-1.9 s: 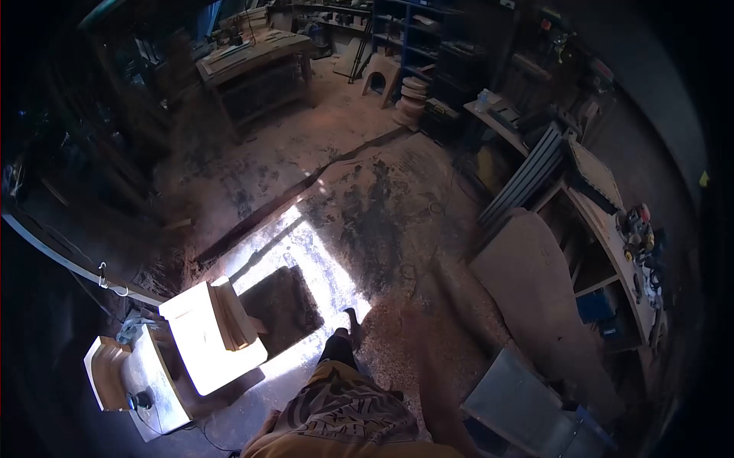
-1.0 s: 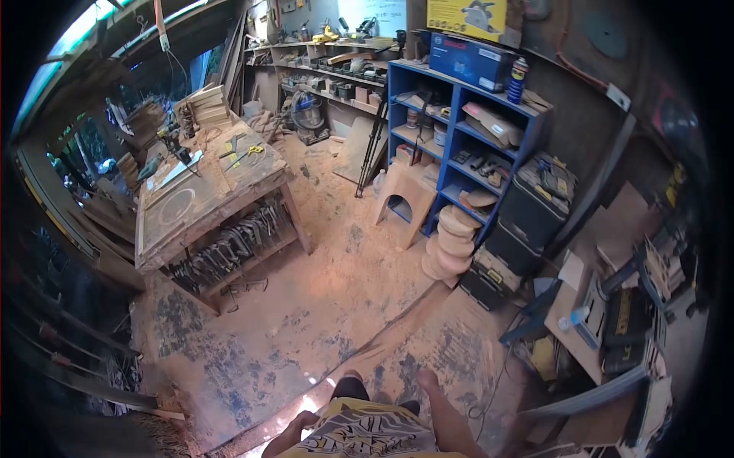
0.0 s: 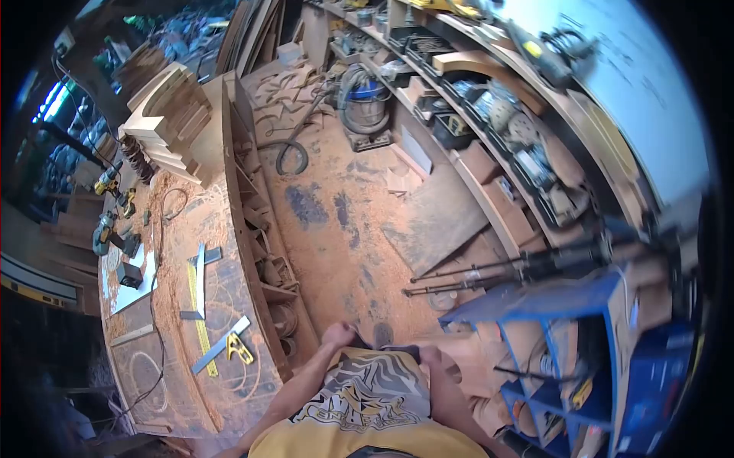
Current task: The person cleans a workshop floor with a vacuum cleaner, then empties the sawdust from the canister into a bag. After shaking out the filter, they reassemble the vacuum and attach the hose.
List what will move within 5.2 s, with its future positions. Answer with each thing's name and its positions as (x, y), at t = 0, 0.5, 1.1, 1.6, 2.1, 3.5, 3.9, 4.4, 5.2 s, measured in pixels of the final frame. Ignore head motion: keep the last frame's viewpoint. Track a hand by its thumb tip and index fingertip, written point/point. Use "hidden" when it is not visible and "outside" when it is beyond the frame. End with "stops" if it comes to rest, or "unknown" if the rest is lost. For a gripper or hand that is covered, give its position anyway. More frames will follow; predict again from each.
vacuum lid with yellow handle and filter: hidden (338, 75) (338, 75) (338, 75) (338, 75) (326, 76) (312, 70) (299, 70) (318, 85)
vacuum canister with yellow latches: hidden (333, 91) (333, 91) (333, 91) (333, 91) (317, 85) (302, 80) (289, 83) (300, 96)
gray ribbed vacuum hose: (291, 155) (291, 155) (291, 155) (291, 155) (291, 155) (277, 132) (274, 120) (278, 116) (295, 126)
left hand: (352, 331)/(347, 331) (298, 245)/(297, 254) (251, 89)/(252, 92) (197, 94)/(196, 97) (197, 99)/(197, 102) (277, 126)/(273, 126) (279, 109)/(280, 109) (284, 103)/(273, 108) (299, 102)/(295, 106)
right hand: (421, 358)/(420, 360) (378, 203)/(379, 205) (327, 104)/(329, 107) (208, 67)/(208, 67) (275, 94)/(279, 97) (327, 70)/(328, 68) (314, 64)/(316, 63) (304, 63)/(304, 62) (321, 79)/(327, 77)

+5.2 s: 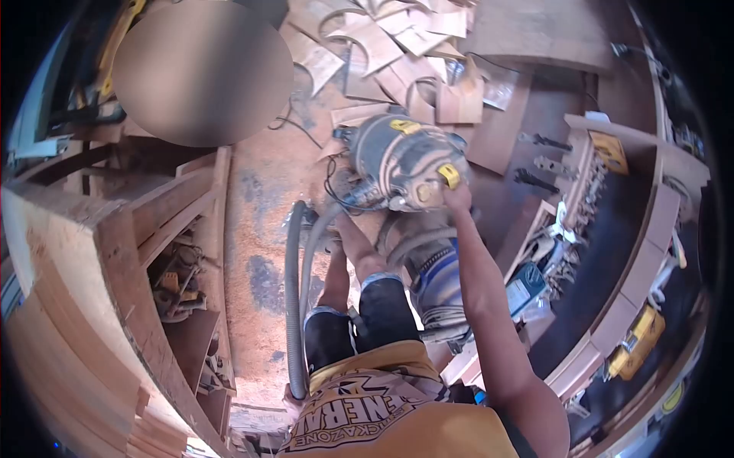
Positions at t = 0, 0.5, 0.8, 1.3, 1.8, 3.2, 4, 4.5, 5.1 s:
vacuum lid with yellow handle and filter: (427, 169) (431, 169) (431, 169) (431, 169) (434, 166) (445, 165) (445, 165) (445, 165) (442, 158)
vacuum canister with yellow latches: (376, 140) (380, 143) (380, 143) (380, 143) (383, 145) hidden (384, 138) (384, 138) (400, 128)
gray ribbed vacuum hose: (295, 292) (288, 293) (299, 293) (266, 294) (301, 294) (289, 318) (296, 264) (376, 186) (470, 194)
left hand: (307, 390)/(297, 390) (303, 379)/(296, 373) (304, 362)/(300, 361) (292, 376)/(291, 376) (302, 384)/(294, 385) (315, 383)/(309, 382) (311, 359)/(307, 362) (354, 213)/(361, 211) (463, 182)/(462, 179)
right hand: (442, 184)/(457, 181) (414, 213)/(435, 200) (389, 210)/(394, 205) (392, 189)/(395, 188) (407, 175)/(405, 184) unknown

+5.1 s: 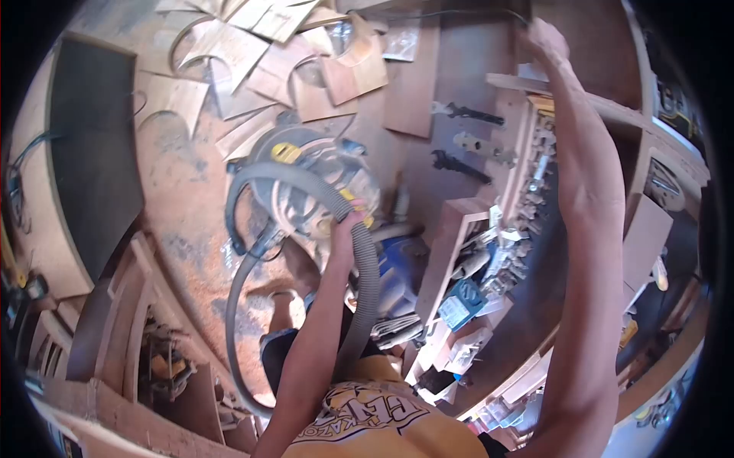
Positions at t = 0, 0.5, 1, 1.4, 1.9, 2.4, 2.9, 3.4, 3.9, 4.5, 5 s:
vacuum lid with yellow handle and filter: (327, 189) (294, 200) (238, 315) (261, 390) outside outside outside outside outside outside outside
vacuum canister with yellow latches: (281, 149) (267, 152) (227, 186) (230, 267) (248, 384) hidden hidden hidden hidden hidden hidden
gray ribbed vacuum hose: (361, 246) (333, 255) (243, 391) (259, 441) outside outside outside outside outside outside outside
black power cord: (470, 13) (348, 59) outside (638, 147) outside outside outside outside outside outside outside
left hand: (359, 213)/(359, 205) (312, 218)/(315, 218) (230, 384)/(241, 374) (257, 443)/(265, 432) outside outside outside outside outside outside outside
right hand: (522, 30)/(531, 29) (378, 77)/(386, 87) outside/(476, 1) unknown

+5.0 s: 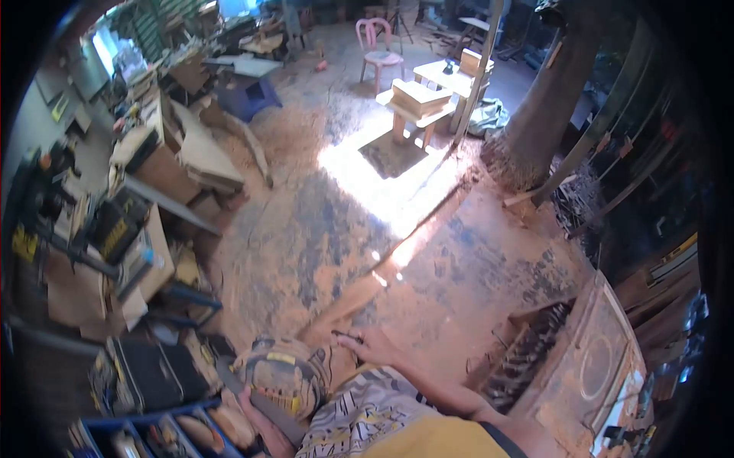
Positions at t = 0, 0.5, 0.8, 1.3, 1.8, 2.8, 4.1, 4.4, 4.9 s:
vacuum lid with yellow handle and filter: (279, 376) (266, 207) (277, 141) (315, 83) (321, 54) (332, 24) (426, 24) (444, 31) (480, 46)
vacuum canister with yellow latches: hidden hidden hidden hidden hidden (341, 19) (435, 28) (452, 39) (485, 54)
gray ribbed vacuum hose: (262, 404) (248, 219) (261, 139) (293, 76) (306, 51) (323, 16) (418, 19) (443, 27) (478, 40)
black power cord: (344, 335) (298, 160) (298, 113) (324, 59) (328, 36) (340, 13) (429, 20) (448, 29) (484, 43)
left hand: (241, 391)/(249, 390) (245, 179)/(250, 186) (267, 111)/(270, 118) (302, 55)/(307, 61) (313, 33)/(316, 38) (329, 9)/(329, 11) (422, 9)/(421, 11) (444, 15)/(444, 18) (481, 28)/(479, 29)
right hand: (342, 339)/(357, 347) (291, 176)/(280, 177) (289, 126)/(283, 125) (305, 62)/(301, 65) (317, 40)/(315, 40) (334, 13)/(332, 12) (419, 11)/(423, 12) (439, 18)/(443, 20) (477, 33)/(481, 35)

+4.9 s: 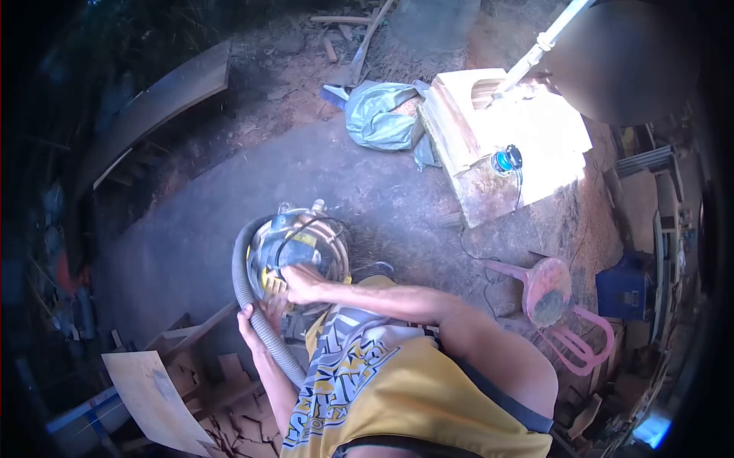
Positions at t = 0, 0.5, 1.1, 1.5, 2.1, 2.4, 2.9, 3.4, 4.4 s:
vacuum lid with yellow handle and filter: (295, 259) (302, 186) (319, 171) (318, 163) (321, 161) (321, 161) (320, 162) (318, 165) (311, 138)
vacuum canister with yellow latches: (304, 219) (270, 202) (289, 177) (287, 172) (289, 172) (290, 172) (289, 170) (288, 171) (291, 122)
gray ribbed vacuum hose: (252, 311) (234, 297) (213, 308) (207, 284) (215, 269) (217, 273) (220, 245) stops
black power cord: (289, 238) (306, 156) (320, 147) (317, 135) (318, 134) (318, 133) (359, 137) (260, 157) (260, 157)
left hand: (246, 308)/(262, 311) (202, 270)/(208, 274) (221, 244)/(212, 238) (275, 178)/(276, 162) (265, 182)/(267, 173) (230, 226)/(235, 216) (283, 198)/(286, 201) (321, 190)/(328, 183) (290, 155)/(291, 153)
right hand: (288, 293)/(274, 279) (281, 172)/(291, 166) (304, 155)/(304, 155) (303, 149)/(303, 148) (305, 146)/(306, 144) (303, 145)/(308, 145) (374, 152)/(385, 148) (293, 132)/(303, 133) (325, 109)/(333, 106)

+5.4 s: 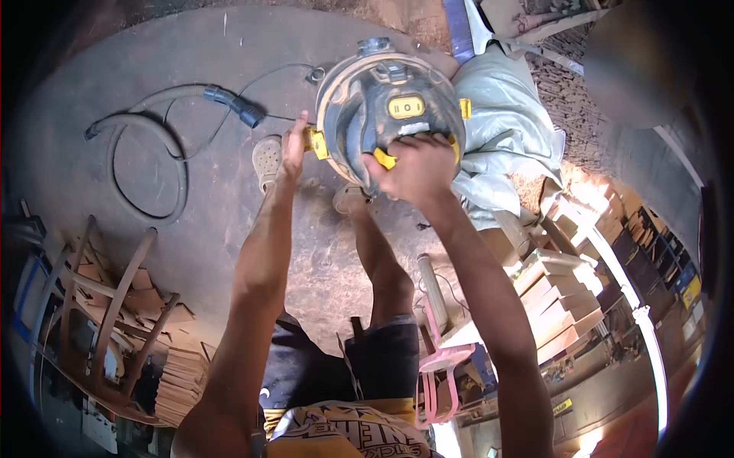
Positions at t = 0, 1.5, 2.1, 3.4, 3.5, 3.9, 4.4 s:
vacuum lid with yellow handle and filter: (392, 124) (409, 131) (413, 139) (429, 212) (432, 215) (431, 228) (422, 157)
vacuum canister with yellow latches: (369, 55) (398, 107) stops
left hand: (306, 117)/(311, 127) (342, 140)/(333, 123) (308, 140)/(297, 120) (275, 228)/(277, 212) (277, 224)/(278, 209) (315, 226)/(314, 205) (346, 162)/(316, 142)
right hand: (369, 160)/(394, 157) (395, 171)/(421, 166) (404, 185)/(428, 181) (425, 273)/(441, 288) (427, 275)/(441, 288) (407, 298)/(423, 306) (409, 221)/(426, 220)

